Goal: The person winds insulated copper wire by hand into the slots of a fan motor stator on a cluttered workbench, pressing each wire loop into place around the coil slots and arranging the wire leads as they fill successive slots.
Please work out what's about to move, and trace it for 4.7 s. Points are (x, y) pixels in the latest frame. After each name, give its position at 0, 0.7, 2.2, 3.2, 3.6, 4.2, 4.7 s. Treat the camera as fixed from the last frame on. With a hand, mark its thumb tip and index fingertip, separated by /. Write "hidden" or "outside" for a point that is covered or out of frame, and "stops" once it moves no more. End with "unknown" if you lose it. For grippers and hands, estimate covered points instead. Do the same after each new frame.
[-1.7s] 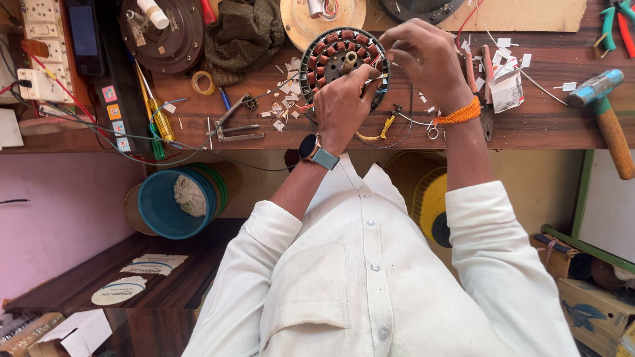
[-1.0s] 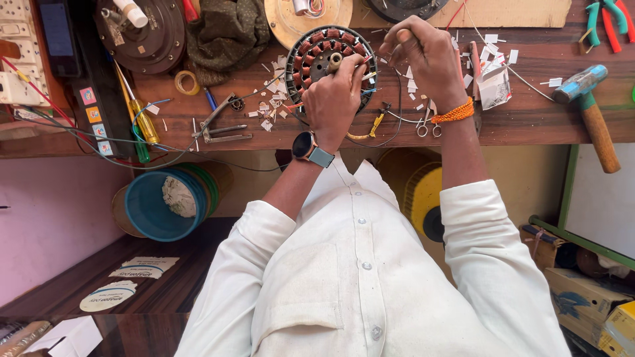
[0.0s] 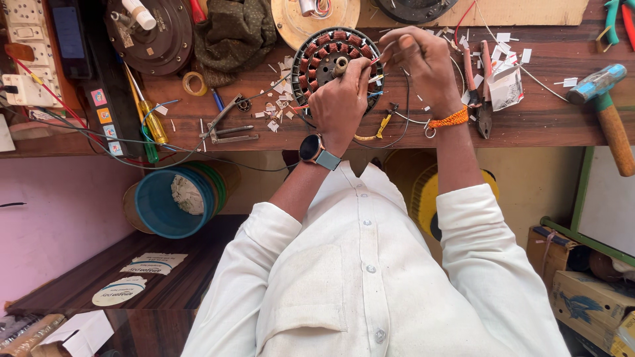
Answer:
test lead with yellow-taped end and curved yellow-red section: (384, 124) (384, 124) (397, 110) (383, 109) (379, 109) stops
left hand: (369, 68)/(366, 61) (365, 69)/(362, 61) (370, 88)/(365, 84) (367, 87)/(360, 86) stops
right hand: (397, 38)/(383, 43) (383, 60)/(386, 52) (398, 101)/(404, 101) (389, 89)/(382, 96) (383, 88)/(377, 92) stops

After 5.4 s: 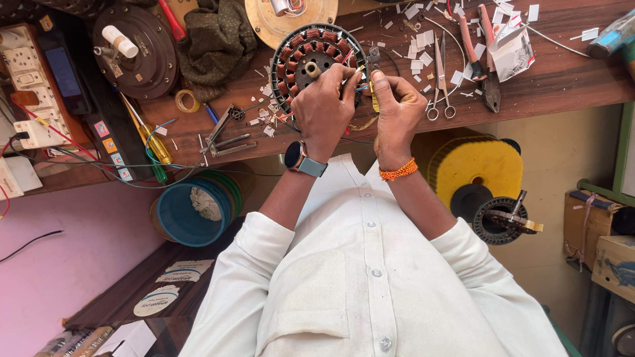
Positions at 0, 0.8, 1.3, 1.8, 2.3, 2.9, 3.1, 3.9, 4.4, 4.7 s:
fan motor stator with copper coils and coloured leads: (317, 70) (317, 71) (317, 69) (317, 69) (318, 69) (319, 70) (317, 71) (309, 84) stops
test lead with yellow-taped end and curved yellow-red section: (375, 98) (377, 98) (375, 98) (375, 97) (375, 97) (384, 107) (376, 103) (391, 113) (382, 113) (383, 103)
left hand: (359, 75)/(351, 77) (360, 74)/(350, 76) (358, 73)/(348, 78) (359, 73)/(350, 77) (361, 72)/(350, 77) (361, 69)/(352, 70) (359, 73)/(349, 56) (289, 114)/(287, 104) (310, 104)/(315, 108) (304, 99)/(308, 99)
right hand: (377, 75)/(372, 79) (378, 74)/(373, 79) (377, 74)/(371, 78) (377, 74)/(372, 79) (378, 73)/(373, 78) (383, 84)/(377, 88) (379, 89)/(373, 91) (404, 103)/(397, 100) (323, 115)/(317, 104) (314, 105)/(308, 96)

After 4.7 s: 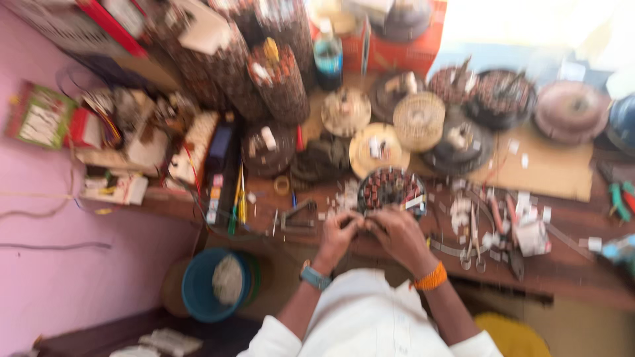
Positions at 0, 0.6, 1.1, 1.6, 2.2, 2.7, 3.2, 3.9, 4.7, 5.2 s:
fan motor stator with copper coils and coloured leads: (392, 196) (392, 196) (392, 196) (392, 196) (392, 196) (392, 196) (392, 196) (392, 196) (398, 205) (402, 206)
test lead with yellow-taped end and curved yellow-red section: (427, 242) (426, 241) (426, 241) (413, 246) (425, 241) (411, 244) (425, 242) (425, 246) (424, 253) (424, 253)
thin black test lead with yellow-taped tip: (355, 220) (358, 207) (356, 209) (362, 210) (359, 211) (360, 213) (360, 231) (343, 234) stops
left hand: (360, 220)/(363, 221) (364, 200)/(360, 208) (360, 207)/(356, 208) (366, 212)/(358, 208) (364, 206)/(357, 209) (371, 219)/(360, 200) (359, 240)/(357, 237) (329, 250)/(322, 239) (356, 205)/(362, 196) (364, 208)/(365, 204)
right hand: (370, 224)/(368, 216) (368, 216)/(368, 208) (365, 215)/(366, 205) (370, 212)/(370, 207) (365, 216)/(369, 210) (370, 214)/(371, 210) (371, 227)/(376, 224) (411, 249)/(394, 238) (434, 217)/(427, 210) (488, 250)/(480, 245)

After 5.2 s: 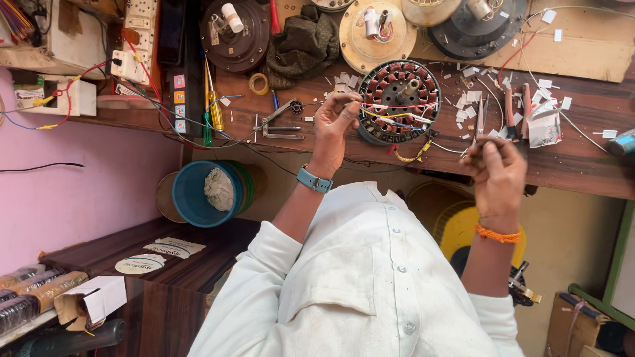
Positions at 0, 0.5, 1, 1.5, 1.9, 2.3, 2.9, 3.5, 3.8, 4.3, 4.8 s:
fan motor stator with copper coils and coloured leads: (399, 100) (398, 97) (398, 96) (394, 97) (392, 95) (391, 83) (389, 85) stops
left hand: (355, 105)/(357, 100) (382, 100)/(377, 97) (385, 104)/(380, 103) (359, 109)/(356, 110) (344, 116)/(333, 103) (341, 73)/(334, 58) (387, 101)/(383, 95) (384, 96)/(377, 95) (386, 94)/(379, 91) (391, 95)/(384, 94) (394, 94)/(389, 92)
right hand: (488, 145)/(481, 140) (403, 107)/(402, 92) (421, 116)/(421, 107) (406, 131)/(409, 123) (422, 97)/(420, 89) (413, 101)/(413, 88) (399, 100)/(400, 92) (393, 100)/(398, 92) (392, 98)/(397, 92) (395, 99)/(400, 97) (399, 105)/(402, 97)

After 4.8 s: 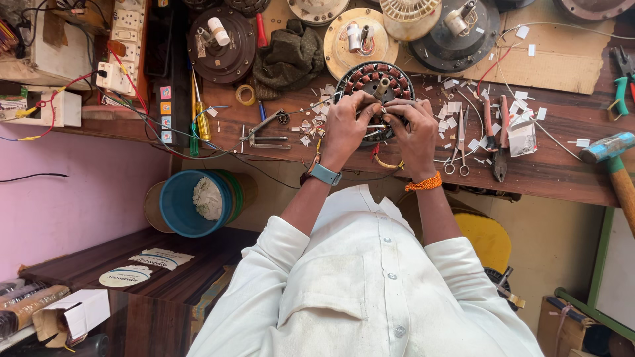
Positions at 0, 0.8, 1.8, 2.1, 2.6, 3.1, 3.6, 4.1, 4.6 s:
left hand: (379, 104)/(375, 103) (376, 111)/(376, 106) (375, 112)/(376, 104) (374, 108)/(375, 99) (371, 107)/(372, 98) (363, 105)/(361, 99) (365, 106)/(364, 99) (344, 127)/(339, 118) (359, 114)/(359, 105)
right hand: (384, 115)/(387, 107) (383, 114)/(387, 112) (383, 113)/(385, 104) (381, 113)/(383, 104) (378, 114)/(384, 97) (368, 109)/(371, 102) stops

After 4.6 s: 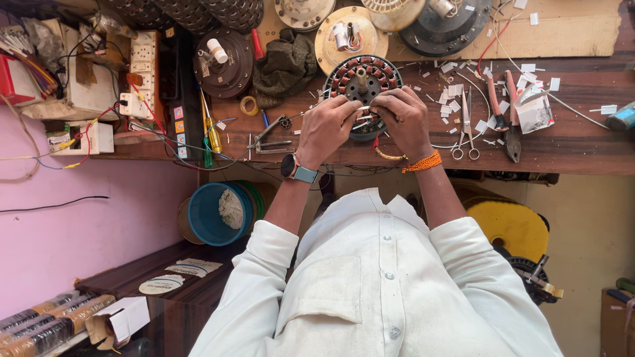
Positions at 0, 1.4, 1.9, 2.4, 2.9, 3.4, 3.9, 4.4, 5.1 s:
fan motor stator with copper coils and coloured leads: (362, 94) (362, 95) (375, 96) (374, 94) (371, 95) stops
left hand: (361, 112)/(360, 103) (365, 111)/(358, 97) (369, 119)/(365, 111) (369, 115)/(368, 106) (368, 116)/(364, 108) (362, 119)/(360, 113) (359, 130)/(356, 118) (359, 124)/(359, 121) (351, 128)/(345, 125)
right hand: (373, 106)/(374, 100) (375, 120)/(374, 108) (382, 118)/(379, 110) (380, 116)/(379, 109) (373, 116)/(373, 111) (374, 114)/(375, 108) (370, 117)/(373, 111) (369, 123)/(372, 116) (380, 116)/(373, 111)

